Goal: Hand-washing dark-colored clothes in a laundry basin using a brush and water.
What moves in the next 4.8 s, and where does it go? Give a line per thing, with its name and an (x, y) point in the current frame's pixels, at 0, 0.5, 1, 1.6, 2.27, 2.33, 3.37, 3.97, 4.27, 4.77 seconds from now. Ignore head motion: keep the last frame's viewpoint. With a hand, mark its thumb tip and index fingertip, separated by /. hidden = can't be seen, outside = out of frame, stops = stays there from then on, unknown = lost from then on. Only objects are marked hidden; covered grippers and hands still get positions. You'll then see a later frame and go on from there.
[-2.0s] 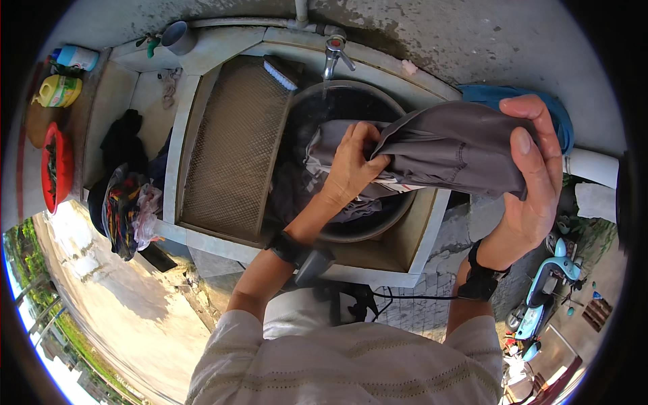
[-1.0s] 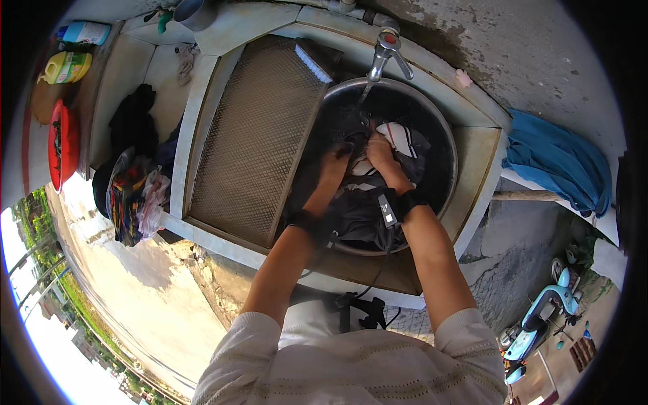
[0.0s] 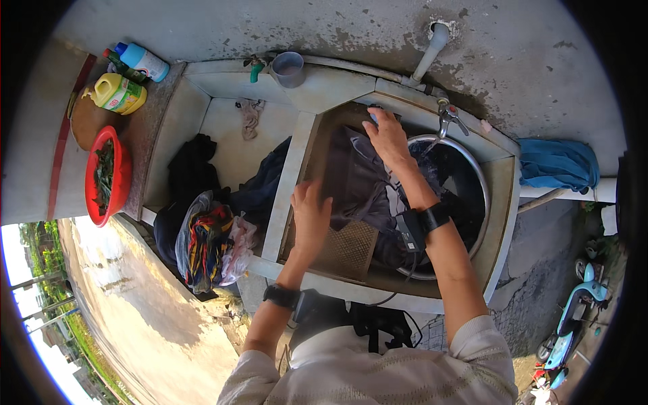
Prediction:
dark gray garment with white trim: (367, 187) (367, 187) (367, 187) (367, 187) (367, 187) (367, 187) (361, 208) (377, 177) (376, 171) (374, 184)
wooden scrub brush with blue-white bristles: (375, 115) (387, 126) (388, 122) (388, 122) (388, 122) (388, 122) (320, 163) (324, 198) (318, 183) (319, 217)
gray plastic cup: (289, 69) (285, 68) (331, 153) (330, 167) (301, 75) (299, 73) (306, 79) stops
left hand: (327, 196)/(315, 175) (304, 74)/(265, 60) (325, 169)/(328, 131) (329, 183)/(327, 147) (319, 84)/(288, 68) (318, 83)/(284, 66) (350, 259)/(354, 240) (349, 263)/(354, 246) stops
right hand: (365, 122)/(370, 112) (399, 151)/(400, 137) (369, 128)/(370, 119) (341, 177)/(334, 171) (340, 202)/(343, 175) (346, 192)/(348, 170) (339, 180)/(331, 157) (340, 211)/(333, 190) (340, 203)/(332, 183) (341, 222)/(333, 202)

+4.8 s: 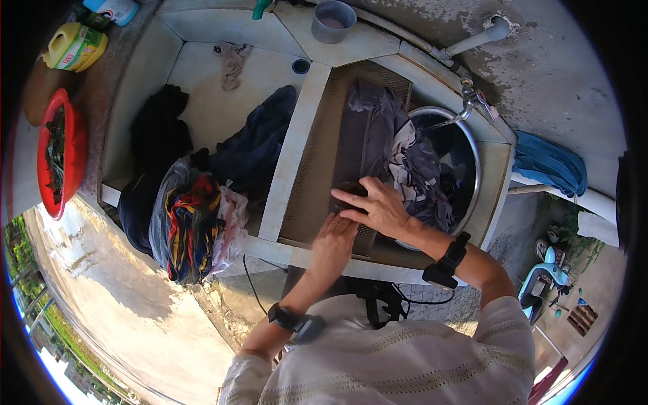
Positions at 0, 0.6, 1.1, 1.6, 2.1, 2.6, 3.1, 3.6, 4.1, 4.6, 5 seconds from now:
dark gray garment with white trim: (390, 152) (403, 157) (399, 163) (391, 159) (384, 154) (390, 141) (381, 172) (390, 164) (395, 154) (436, 158) (424, 158)
wooden scrub brush with blue-white bristles: (350, 194) (445, 149) (435, 148) (356, 197) (341, 199) (352, 172) (368, 125) (388, 89) (398, 73) (451, 151) (459, 148)
left hand: (352, 233)/(358, 216) (354, 211)/(357, 198) (364, 201)/(368, 179) (358, 228)/(362, 213) (361, 226)/(363, 214) (361, 229)/(364, 218) (364, 225)/(368, 210) (365, 225)/(371, 209) (366, 215)/(369, 199) (392, 141)/(376, 124) (390, 145)/(383, 133)
right hand: (347, 189)/(340, 167) (434, 131)/(446, 132) (408, 150)/(422, 132) (344, 193)/(339, 167) (343, 192)/(336, 167) (352, 173)/(347, 150) (362, 134)/(360, 111) (374, 104)/(375, 84) (367, 88)/(368, 69) (427, 145)/(443, 142) (429, 142)/(442, 139)

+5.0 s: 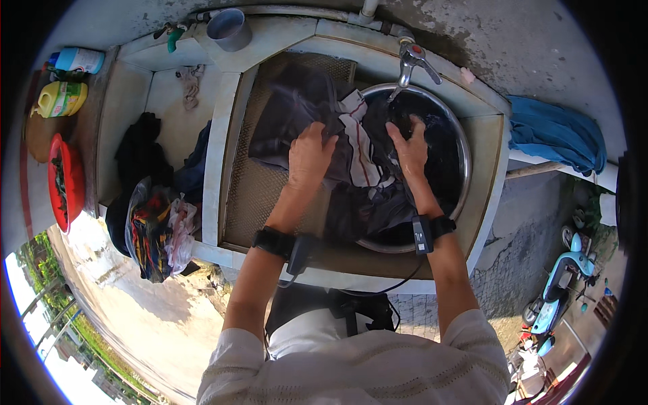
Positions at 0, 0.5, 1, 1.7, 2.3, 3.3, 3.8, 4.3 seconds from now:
dark gray garment with white trim: (339, 147) (338, 167) (341, 174) (331, 171) (324, 162) (352, 167) (337, 176) (337, 174)
wooden scrub brush with blue-white bristles: (403, 127) (413, 130) (281, 214) (296, 97) (321, 84) (416, 129) (322, 95) (329, 76)
left hand: (336, 138)/(326, 127) (298, 231)/(307, 227) (310, 255)/(309, 237) (315, 246)/(313, 228) (300, 203)/(299, 189) (316, 167)/(308, 143) (311, 250)/(312, 223) (311, 251)/(313, 233)
right hand: (387, 127)/(408, 121) (401, 129)/(420, 126) (286, 212)/(279, 177) (286, 120)/(285, 96) (311, 89)/(319, 65) (404, 131)/(415, 120) (303, 118)/(305, 93) (314, 94)/(320, 74)

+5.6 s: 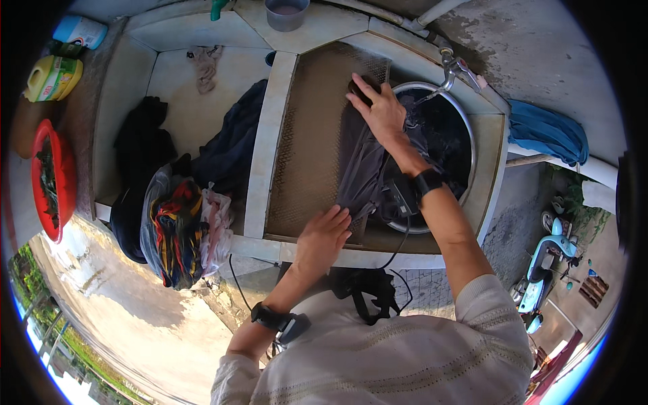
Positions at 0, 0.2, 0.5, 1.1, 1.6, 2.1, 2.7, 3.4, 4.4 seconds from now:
dark gray garment with white trim: (370, 162) (389, 151) (375, 158) (374, 159) (385, 159) (365, 163) (365, 172) (389, 156) (385, 183)
wooden scrub brush with blue-white bristles: (362, 91) (343, 145) (376, 75) (373, 75) (417, 118) (349, 80) (370, 117) (416, 213) hidden
left hand: (344, 233)/(346, 220) (339, 234)/(340, 221) (345, 234)/(346, 219) (338, 232)/(340, 219) (361, 172)/(366, 148) (338, 210)/(340, 184) (334, 187)/(330, 177) (386, 113)/(383, 102) (367, 147)/(356, 139)
right hand: (345, 110)/(349, 86) (335, 160)/(333, 133) (361, 88)/(367, 71) (364, 76)/(377, 60) (408, 112)/(424, 115) (332, 95)/(350, 70) (358, 116)/(385, 101) (435, 190)/(412, 193) (384, 135)/(397, 122)

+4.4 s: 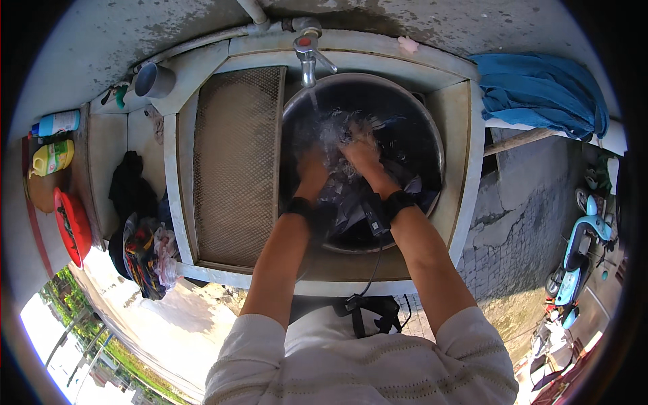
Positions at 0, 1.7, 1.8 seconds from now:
dark gray garment with white trim: (349, 192) (140, 219) (165, 222)
wooden scrub brush with blue-white bristles: hidden (281, 275) (281, 257)
left hand: (326, 154)/(316, 147) (75, 174)/(73, 143) (112, 189)/(109, 163)
right hand: (333, 140)/(354, 120) (152, 314)/(198, 129) (214, 273)/(236, 159)

